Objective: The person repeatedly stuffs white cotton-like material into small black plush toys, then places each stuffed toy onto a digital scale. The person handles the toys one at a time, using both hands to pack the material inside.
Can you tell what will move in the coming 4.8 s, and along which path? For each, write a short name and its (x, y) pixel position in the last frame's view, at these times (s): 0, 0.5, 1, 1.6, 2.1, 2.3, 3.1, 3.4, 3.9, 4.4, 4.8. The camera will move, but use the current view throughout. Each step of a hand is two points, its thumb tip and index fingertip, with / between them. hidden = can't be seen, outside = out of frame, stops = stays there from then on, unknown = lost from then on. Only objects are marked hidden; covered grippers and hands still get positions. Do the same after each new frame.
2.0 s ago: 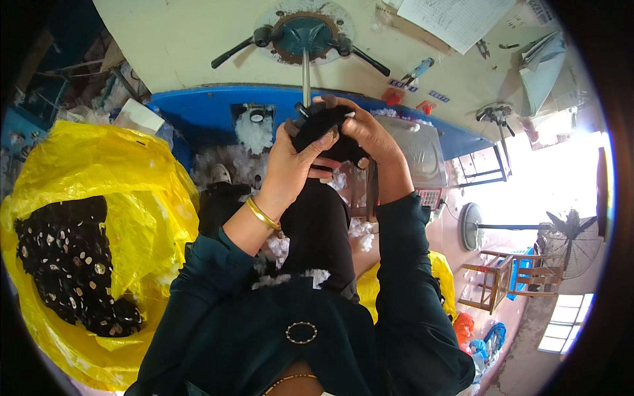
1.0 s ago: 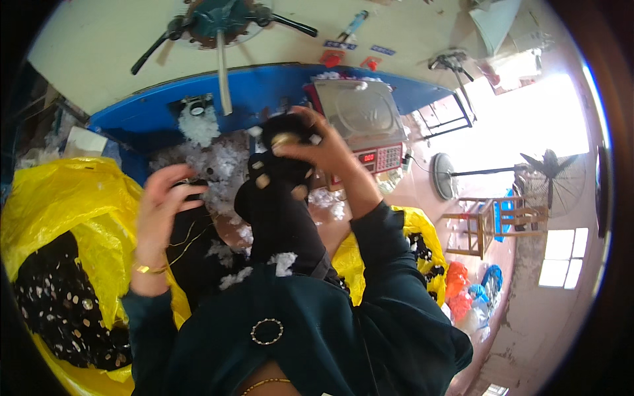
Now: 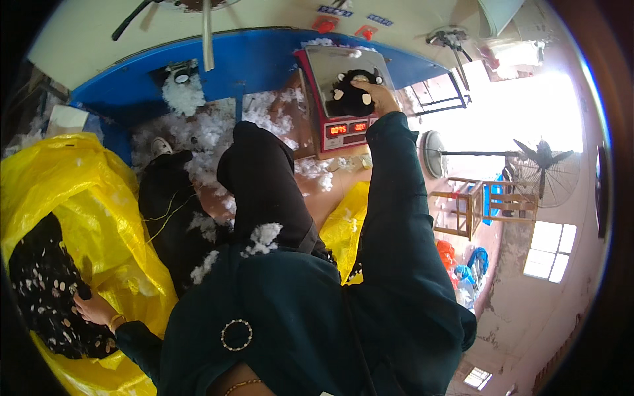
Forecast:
black plush toy: (83, 293) (137, 176) (211, 155) (199, 149) (204, 91) (212, 39) (194, 50) (193, 84) (201, 87) (205, 49) (203, 54)
left hand: (85, 290)/(74, 293) (131, 199)/(115, 166) (188, 172)/(174, 156) (175, 137)/(178, 134) (175, 90)/(181, 94) (214, 73)/(197, 75) (191, 66)/(199, 68) (217, 104)/(205, 96) (182, 92)/(202, 81) (214, 83)/(196, 81) (198, 86)/(195, 75)
right hand: (353, 78)/(352, 80) (401, 178)/(407, 164) (219, 161)/(216, 133) (193, 162)/(209, 149) (198, 67)/(221, 66) (200, 12)/(217, 13) (200, 3)/(215, 10) (201, 37)/(223, 44) (204, 45)/(224, 49) (208, 28)/(217, 30) (207, 28)/(219, 31)

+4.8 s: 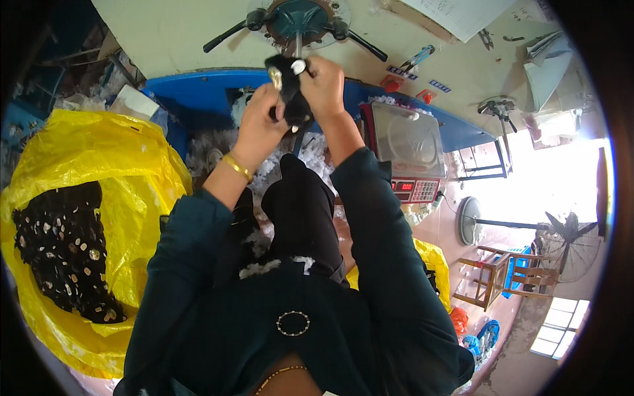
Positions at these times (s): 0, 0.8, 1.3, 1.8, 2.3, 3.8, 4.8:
black plush toy: (289, 91) (306, 133) (325, 119) (296, 114) (297, 154) (441, 232) hidden
black plush toy: hidden hidden hidden hidden hidden (114, 196) (269, 173)
left hand: (279, 119)/(279, 109) (286, 127)/(281, 120) (312, 107)/(289, 101) (284, 121)/(278, 103) (272, 147)/(266, 134) (110, 213)/(98, 192) (266, 143)/(274, 133)
right hand: (297, 68)/(306, 74) (309, 103)/(321, 108) (328, 101)/(316, 83) (296, 127)/(308, 79) (294, 160)/(323, 108) (435, 229)/(444, 217) (272, 189)/(284, 184)

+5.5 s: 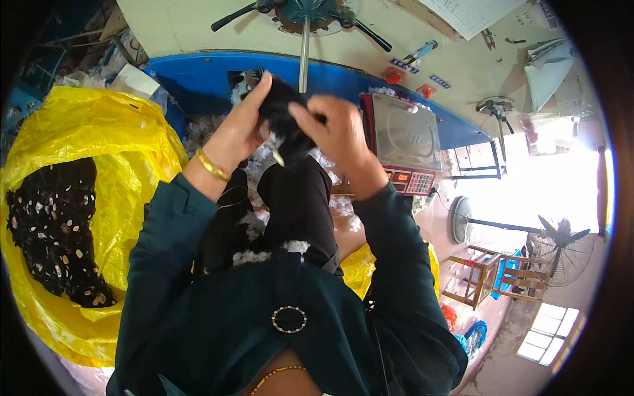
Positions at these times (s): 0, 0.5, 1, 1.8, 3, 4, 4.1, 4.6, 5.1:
black plush toy: (285, 119) (290, 87) (289, 87) (290, 74) (293, 72) (283, 97) (281, 101) (328, 94) (310, 102)
left hand: (266, 77)/(286, 86) (304, 125)/(285, 106) (285, 90)/(284, 98) (310, 76)/(293, 85) (287, 96)/(283, 85) (274, 104)/(268, 84) (273, 106)/(265, 85) (319, 91)/(309, 70) (308, 112)/(298, 93)
right hand: (293, 111)/(313, 118) (300, 65)/(311, 71) (295, 50)/(304, 59) (296, 40)/(301, 48) (308, 62)/(318, 75) (267, 112)/(303, 65) (266, 112)/(303, 67) (331, 56)/(312, 56) (307, 109)/(317, 72)

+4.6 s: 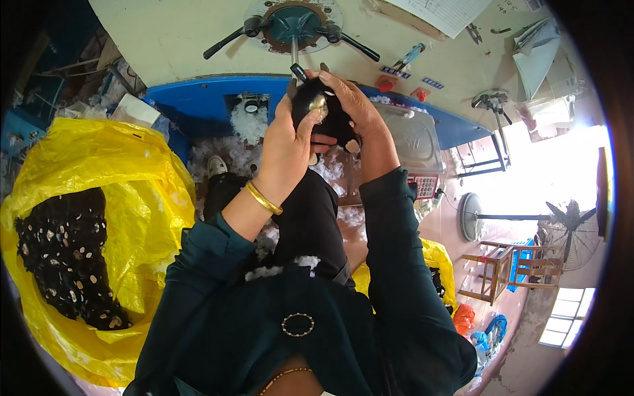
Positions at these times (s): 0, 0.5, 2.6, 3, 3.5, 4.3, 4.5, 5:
black plush toy: (322, 113) (306, 121) (310, 182) hidden hidden hidden hidden hidden
black plush toy: hidden hidden hidden hidden (126, 278) (264, 201) (246, 175) (264, 178)
left hand: (313, 111)/(302, 90) (305, 132)/(294, 113) (307, 226)/(298, 192) (120, 288)/(108, 293) (110, 276)/(107, 279) (268, 208)/(266, 164) (235, 162)/(243, 148) (245, 166)/(257, 147)
right hand: (321, 75)/(304, 76) (304, 129)/(310, 91) (307, 208)/(299, 173) (410, 237)/(407, 229) (369, 191)/(364, 180) (264, 171)/(259, 174) (269, 178)/(267, 163) (268, 176)/(274, 166)

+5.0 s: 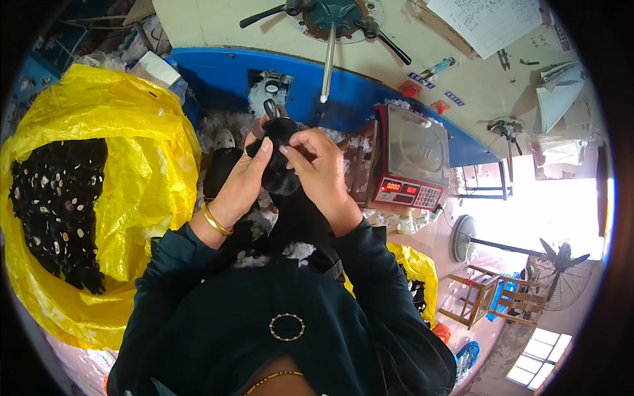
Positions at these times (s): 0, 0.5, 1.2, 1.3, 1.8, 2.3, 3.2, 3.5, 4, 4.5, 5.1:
black plush toy: (278, 153) (301, 146) (316, 93) (311, 107) (307, 93) (303, 87) (306, 101) (314, 80) (311, 74) (322, 122) (354, 105)
left hand: (263, 137)/(277, 121) (277, 113)/(297, 117) (312, 129)/(301, 105) (304, 123)/(299, 105) (323, 129)/(314, 116) (312, 88)/(308, 86) (283, 91)/(302, 91) (321, 108)/(305, 102) (321, 97)/(314, 75) (308, 102)/(308, 96) (352, 88)/(336, 92)
right hand: (282, 152)/(290, 144) (299, 145)/(322, 147) (322, 69)/(336, 79) (320, 74)/(334, 86) (321, 64)/(331, 76) (314, 64)/(327, 72) (320, 72)/(335, 84) (327, 69)/(334, 78) (327, 55)/(336, 69) (332, 91)/(342, 102) (351, 86)/(342, 72)

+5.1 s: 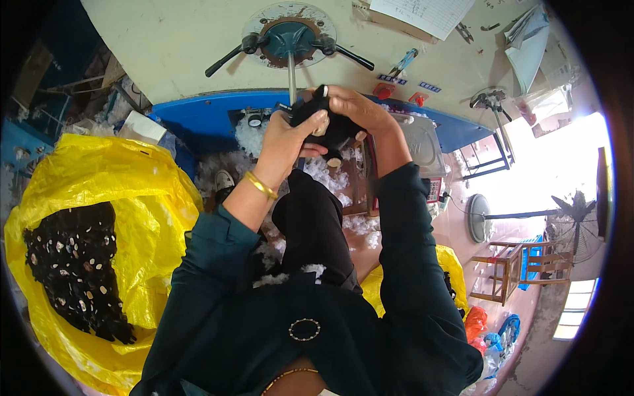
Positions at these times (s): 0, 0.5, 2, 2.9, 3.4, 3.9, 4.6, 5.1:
black plush toy: (327, 126) (298, 125) (397, 150) hidden hidden hidden hidden hidden
black plush toy: hidden hidden hidden hidden hidden (113, 249) (253, 184) (267, 203)
left hand: (319, 112)/(308, 118) (306, 129)/(289, 118) (132, 223)/(135, 220) (101, 220)/(94, 216) (126, 268)/(124, 267) (107, 236)/(97, 243) (264, 210)/(241, 163) (257, 174)/(272, 167)
right hand: (320, 109)/(310, 96) (300, 135)/(301, 92) (397, 140)/(396, 141) (423, 226)/(421, 216) (368, 199)/(364, 185) (326, 200)/(318, 185) (274, 165)/(273, 174) (274, 216)/(278, 201)

